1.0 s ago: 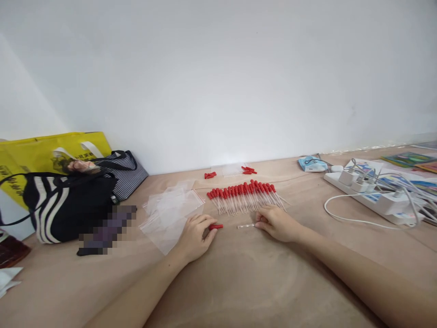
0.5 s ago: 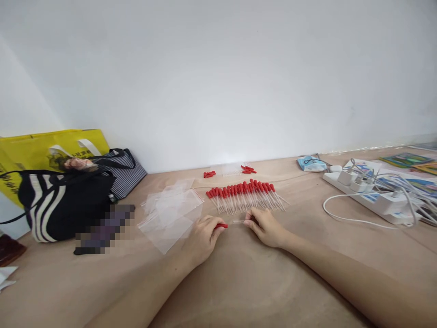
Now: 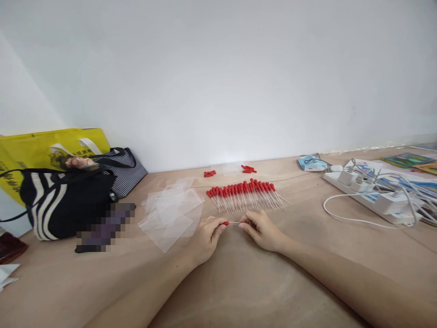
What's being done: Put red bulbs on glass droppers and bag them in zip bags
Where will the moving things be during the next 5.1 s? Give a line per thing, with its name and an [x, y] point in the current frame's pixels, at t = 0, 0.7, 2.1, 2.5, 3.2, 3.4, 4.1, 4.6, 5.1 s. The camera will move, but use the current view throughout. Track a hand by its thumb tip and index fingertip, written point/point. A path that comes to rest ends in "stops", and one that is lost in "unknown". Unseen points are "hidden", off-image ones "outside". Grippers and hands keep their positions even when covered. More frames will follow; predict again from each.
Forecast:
red rubber bulb: [224, 223] [222, 234] [210, 188] [210, 193] [209, 193] [209, 193] [206, 193] [226, 233] [227, 233]
left hand: [225, 226]/[230, 228] [230, 234]/[229, 239] [214, 189]/[210, 187] [211, 185]/[208, 186] [173, 219]/[173, 215] [168, 210]/[170, 212] [217, 216]/[221, 214] [230, 245]/[238, 249] [229, 232]/[231, 229]
right hand: [241, 226]/[243, 229] [241, 232]/[244, 236] [245, 228]/[239, 226] [245, 231]/[238, 228] [245, 232]/[238, 231] [245, 231]/[238, 229] [252, 241]/[241, 236] [257, 279]/[235, 231] [242, 256]/[233, 220]

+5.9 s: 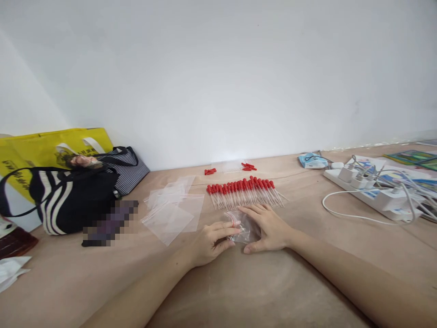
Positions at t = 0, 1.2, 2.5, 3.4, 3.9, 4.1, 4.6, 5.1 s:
left hand: [233, 245]/[242, 232] [211, 184]/[208, 187] [221, 235]/[224, 235] [216, 189]/[215, 189] [220, 186]/[216, 185] [215, 180]/[212, 180] [189, 206]/[185, 206] [195, 213]/[188, 213]
right hand: [247, 254]/[238, 208] [245, 241]/[238, 212] [248, 253]/[234, 212] [256, 252]/[240, 211] stops

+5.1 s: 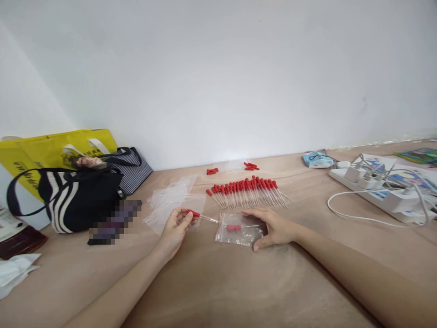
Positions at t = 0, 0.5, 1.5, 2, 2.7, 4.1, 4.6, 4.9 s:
left hand: [196, 213]/[189, 213] [213, 221]/[206, 219] [220, 238]/[224, 228] [209, 214]/[210, 213] [200, 194]/[200, 193] [224, 237]/[217, 234] [222, 230]/[216, 232] [214, 220]/[214, 220]

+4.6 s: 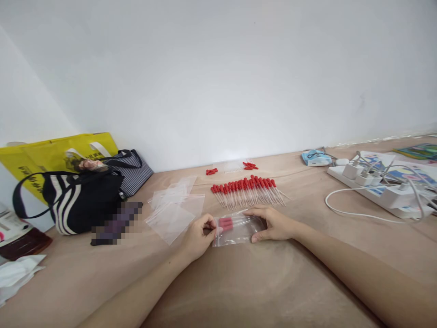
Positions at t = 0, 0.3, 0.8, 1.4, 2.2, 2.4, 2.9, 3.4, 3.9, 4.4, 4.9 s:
left hand: [221, 229]/[215, 232] [213, 219]/[213, 220] [224, 185]/[220, 188] [187, 200]/[185, 202] [213, 240]/[208, 235] [218, 241]/[217, 236] [217, 223]/[215, 223] [214, 183]/[212, 182] [206, 178]/[206, 183] [184, 210]/[180, 213] [186, 214]/[181, 215]

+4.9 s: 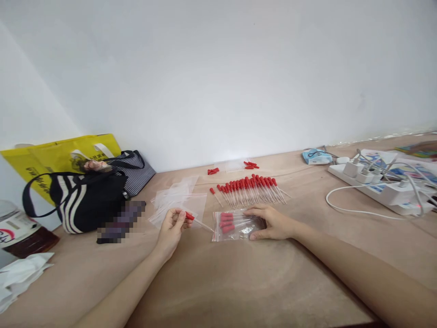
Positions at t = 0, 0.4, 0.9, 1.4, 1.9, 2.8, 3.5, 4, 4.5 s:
left hand: [189, 212]/[184, 214] [206, 239]/[204, 235] [218, 232]/[216, 231] [223, 237]/[221, 239] [220, 230]/[214, 237] [215, 221]/[211, 230] [190, 185]/[190, 186] [185, 185]/[185, 185] [167, 216]/[158, 215]
right hand: [253, 243]/[242, 215] [253, 242]/[242, 215] [253, 243]/[242, 215] [253, 243]/[242, 215] [253, 243]/[242, 215] [253, 249]/[240, 226] stops

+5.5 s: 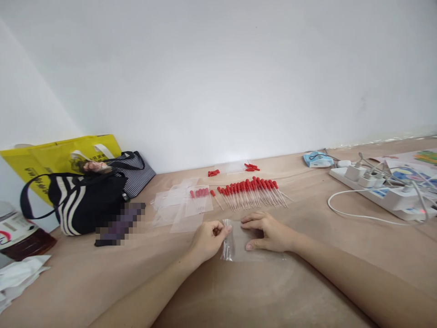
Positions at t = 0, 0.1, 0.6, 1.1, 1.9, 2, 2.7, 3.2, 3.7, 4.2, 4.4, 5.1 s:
left hand: [230, 227]/[225, 239] [232, 230]/[233, 236] [237, 257]/[242, 249] [231, 257]/[232, 219] [220, 188]/[215, 187] [217, 183]/[214, 183] [203, 208]/[203, 209] [227, 238]/[227, 226] [218, 222]/[220, 216] [216, 193]/[222, 192] [215, 193]/[217, 195] [184, 227]/[192, 225]
right hand: [248, 253]/[240, 229] [250, 252]/[241, 228] [253, 249]/[244, 226] [254, 247]/[244, 225] [254, 245]/[245, 224] [254, 244]/[245, 224] [255, 245]/[246, 225] [252, 249]/[240, 225] [265, 254]/[246, 220] stops

